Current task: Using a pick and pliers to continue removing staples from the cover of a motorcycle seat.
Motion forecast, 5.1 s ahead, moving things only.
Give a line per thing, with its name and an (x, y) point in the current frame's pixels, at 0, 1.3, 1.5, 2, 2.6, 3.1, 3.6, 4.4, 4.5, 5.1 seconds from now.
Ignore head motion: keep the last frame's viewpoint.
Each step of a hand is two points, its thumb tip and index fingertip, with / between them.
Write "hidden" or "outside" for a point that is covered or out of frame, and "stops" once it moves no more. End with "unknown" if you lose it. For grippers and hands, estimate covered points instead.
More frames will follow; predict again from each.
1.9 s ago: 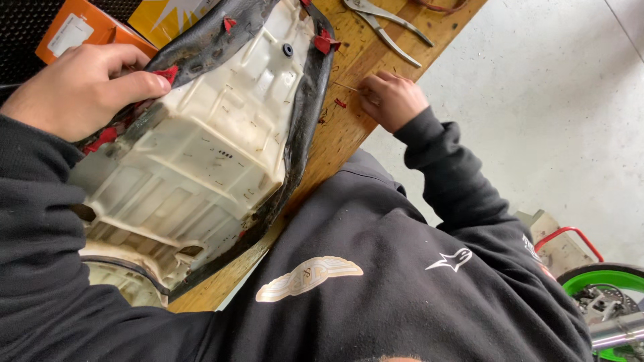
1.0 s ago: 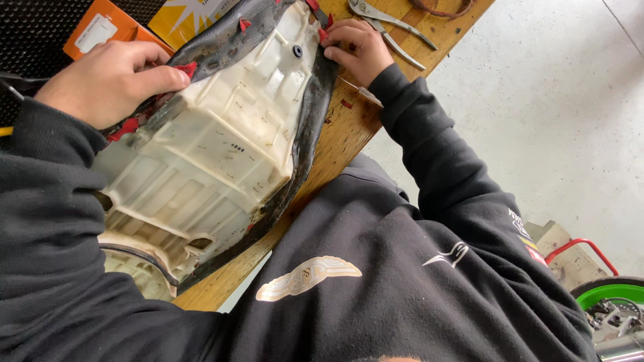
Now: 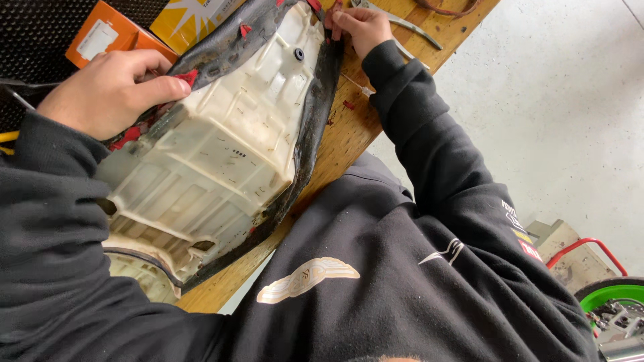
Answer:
metal slip-joint pliers: (397, 27) (391, 18) (406, 13) (422, 18) (391, 47) (374, 55) (364, 59) (381, 39) (379, 44) (378, 45)
right hand: (330, 14)/(324, 20) (395, 37)/(406, 36) (405, 29)/(406, 32) (438, 21)/(425, 49) (398, 65)/(398, 58) (380, 73)/(383, 59) (366, 76)/(385, 84) (389, 57)/(389, 40) (388, 61)/(388, 44) (389, 63)/(384, 46)

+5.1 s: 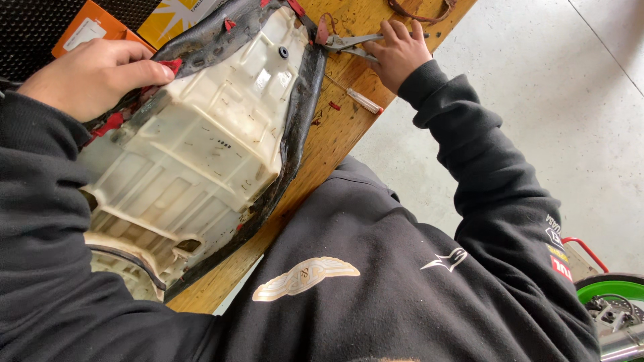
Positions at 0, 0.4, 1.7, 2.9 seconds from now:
metal slip-joint pliers: (357, 45) (355, 48) (351, 59) (349, 36)
short torn strip of red seat fabric: (323, 29) (324, 29) (339, 31) (324, 24)
right hand: (369, 63)/(364, 48) (366, 69)/(364, 51) (343, 68)/(360, 89) (364, 52)/(389, 47)

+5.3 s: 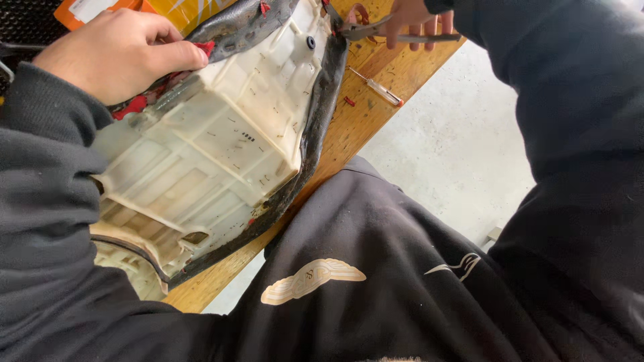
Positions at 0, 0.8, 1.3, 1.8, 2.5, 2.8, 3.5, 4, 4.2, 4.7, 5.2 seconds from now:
motorcycle seat with white base and black cover: (217, 139) (226, 144) (230, 142) (235, 143) (230, 144) (230, 141) (228, 140) (230, 142) (229, 140) (235, 140) (230, 137)
left hand: (209, 58)/(170, 86) (215, 68)/(181, 91) (219, 66)/(185, 90) (225, 62)/(183, 89) (216, 58)/(178, 84) (216, 58)/(178, 83) (218, 56)/(171, 80) (217, 58)/(179, 84) (217, 58)/(182, 84) (204, 60)/(167, 82) (198, 58)/(162, 80)

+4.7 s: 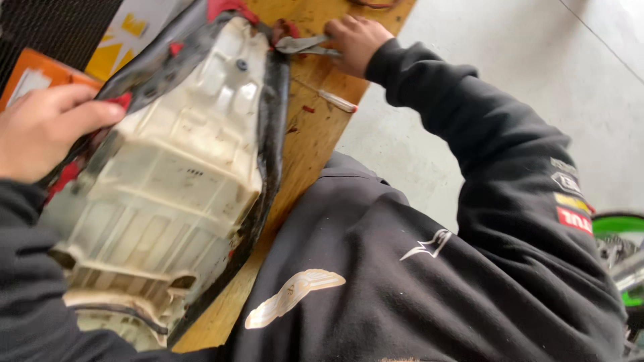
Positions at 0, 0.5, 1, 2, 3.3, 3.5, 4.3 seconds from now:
motorcycle seat with white base and black cover: (176, 176) (171, 174) (161, 176) (162, 179) (161, 178) (161, 177) (167, 172)
small pick with clear and red handle: (330, 97) (330, 97) (330, 97) (330, 97) (330, 97) (330, 97) (319, 60)
metal slip-joint pliers: (310, 45) (309, 46) (330, 18) (312, 39) (316, 19) (316, 22) outside
short torn strip of red seat fabric: (286, 30) (282, 31) (282, 30) (279, 28) hidden hidden outside
left hand: (117, 109)/(87, 139) (110, 108)/(82, 139) (111, 107)/(88, 141) (119, 110)/(104, 140) (118, 110)/(104, 139) (118, 109)/(109, 136) (103, 126)/(106, 131)
right hand: (328, 55)/(331, 34) (328, 54)/(339, 49) (319, 26)/(334, 42) (335, 53)/(318, 35) (328, 41)/(336, 22) (329, 45)/(334, 28) (322, 67)/(317, 62)

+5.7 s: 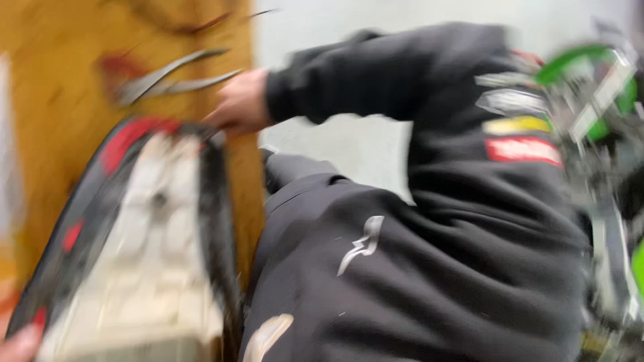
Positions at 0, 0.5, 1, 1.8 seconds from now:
motorcycle seat with white base and black cover: hidden hidden (97, 252) (84, 334)
small pick with clear and red handle: (216, 133) (258, 120) (235, 122) (217, 99)
right hand: (223, 140)/(207, 137) (263, 130)/(257, 128) (233, 128)/(223, 118) (205, 108)/(197, 102)

